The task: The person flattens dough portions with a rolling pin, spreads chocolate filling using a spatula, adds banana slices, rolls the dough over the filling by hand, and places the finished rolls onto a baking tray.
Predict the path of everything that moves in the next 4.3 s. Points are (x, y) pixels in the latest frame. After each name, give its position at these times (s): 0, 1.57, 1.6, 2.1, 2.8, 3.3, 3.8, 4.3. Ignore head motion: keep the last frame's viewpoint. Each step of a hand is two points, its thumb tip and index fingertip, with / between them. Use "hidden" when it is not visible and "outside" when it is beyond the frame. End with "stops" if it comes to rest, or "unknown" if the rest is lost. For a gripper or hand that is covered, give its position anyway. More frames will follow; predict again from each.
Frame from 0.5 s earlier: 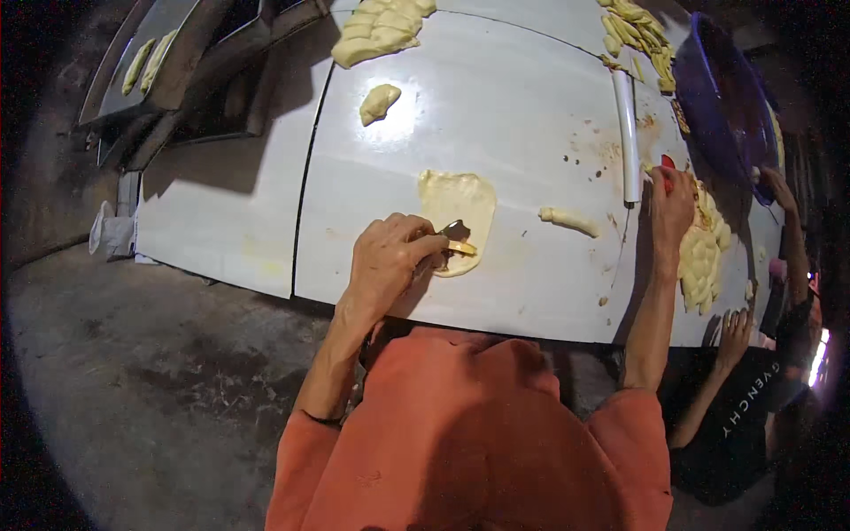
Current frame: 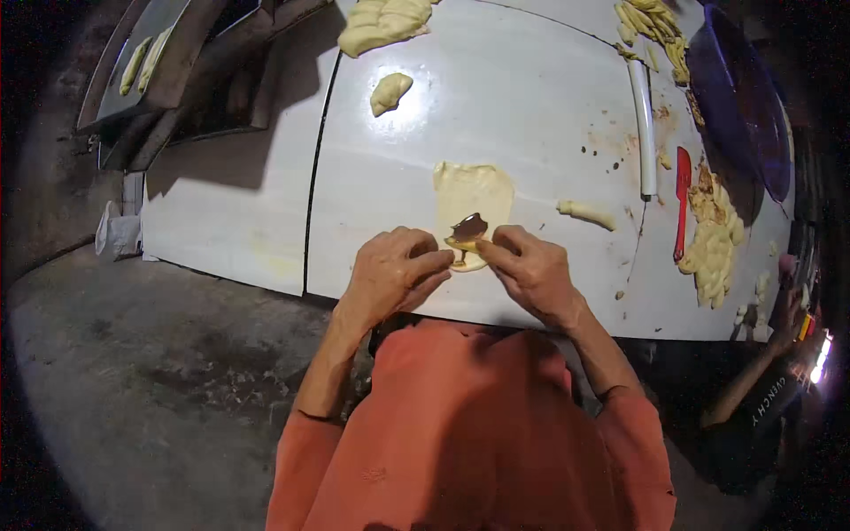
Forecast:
flattened dough piece with chocolate filling: (473, 214) (473, 200) (473, 200) (474, 196) (474, 185) (475, 178) (474, 163) (540, 160)
left hand: (442, 269)/(444, 257) (459, 235)/(460, 218) (457, 232)/(459, 214) (454, 223)/(457, 203) (444, 199)/(454, 183) (449, 187)/(457, 171) (449, 165)/(453, 137) (497, 163)/(507, 150)
right hand: (488, 262)/(482, 244) (491, 234)/(495, 221) (492, 230)/(496, 220) (494, 230)/(495, 212) (497, 210)/(498, 181) (497, 195)/(499, 175) (497, 169)/(500, 140) (574, 170)/(566, 154)

